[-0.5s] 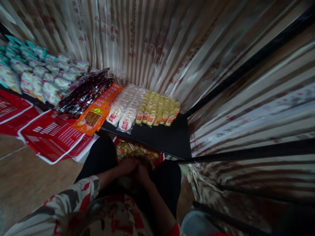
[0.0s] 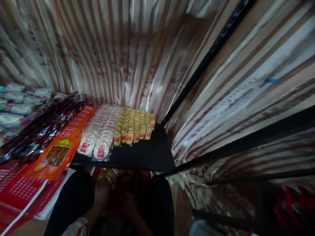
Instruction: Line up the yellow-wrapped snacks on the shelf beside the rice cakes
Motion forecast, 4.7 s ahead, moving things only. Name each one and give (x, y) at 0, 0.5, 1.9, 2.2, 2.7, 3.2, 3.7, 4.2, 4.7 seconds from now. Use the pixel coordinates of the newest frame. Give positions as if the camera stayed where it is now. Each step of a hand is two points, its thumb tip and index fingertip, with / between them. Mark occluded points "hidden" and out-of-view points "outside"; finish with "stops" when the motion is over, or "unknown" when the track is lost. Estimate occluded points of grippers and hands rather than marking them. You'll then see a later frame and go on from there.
yellow-wrapped snack with red label: hidden hidden (151, 168) (162, 148) (158, 131) (155, 127) stops
left hand: (104, 186)/(107, 182) (106, 190)/(112, 182) (148, 170)/(152, 158) (160, 154)/(162, 148) (160, 140)/(158, 136) (159, 137)/(155, 133) (159, 137)/(155, 132) (159, 137)/(154, 132) (161, 141)/(156, 133)

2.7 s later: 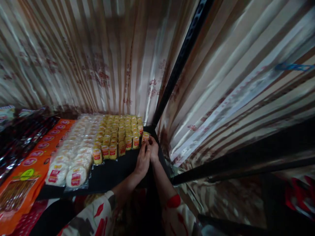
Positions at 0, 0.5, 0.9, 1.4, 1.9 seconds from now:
yellow-wrapped snack with red label: (146, 137) (143, 133) stops
left hand: (148, 149)/(147, 143) (147, 144)/(143, 139) (147, 144)/(143, 138) (147, 144)/(142, 138) (150, 148)/(144, 139)

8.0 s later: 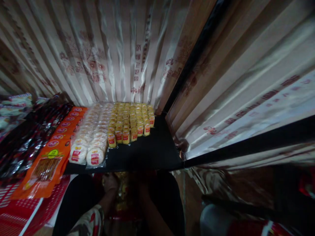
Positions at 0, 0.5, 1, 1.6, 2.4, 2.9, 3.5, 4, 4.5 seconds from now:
yellow-wrapped snack with red label: hidden hidden (118, 184) (130, 188) (141, 174) (151, 159) (158, 128) (153, 124) (152, 123)
left hand: (113, 178)/(112, 174) (111, 177)/(106, 178) (114, 192)/(114, 183) (124, 192)/(119, 174) (133, 167)/(133, 170) (143, 158)/(143, 163) (155, 144)/(155, 136) (152, 140)/(153, 134) (152, 143)/(153, 135)

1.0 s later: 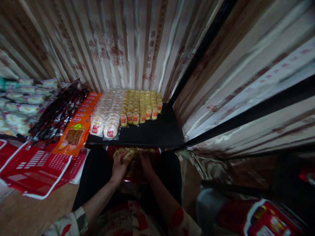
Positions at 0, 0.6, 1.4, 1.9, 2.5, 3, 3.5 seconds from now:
yellow-wrapped snack with red label: (129, 156) (140, 155) (150, 144) (159, 135) (167, 113) (162, 110) (160, 109)
left hand: (126, 161)/(125, 155) (136, 157)/(132, 145) (144, 137)/(144, 141) (152, 134)/(152, 138) (163, 125)/(163, 119) (160, 123)/(161, 117) (160, 125)/(161, 119)
right hand: (141, 153)/(138, 152) (149, 153)/(146, 150) (154, 144)/(155, 137) (162, 135)/(160, 134) (168, 113)/(169, 110) (163, 111)/(163, 107) (161, 112)/(161, 107)

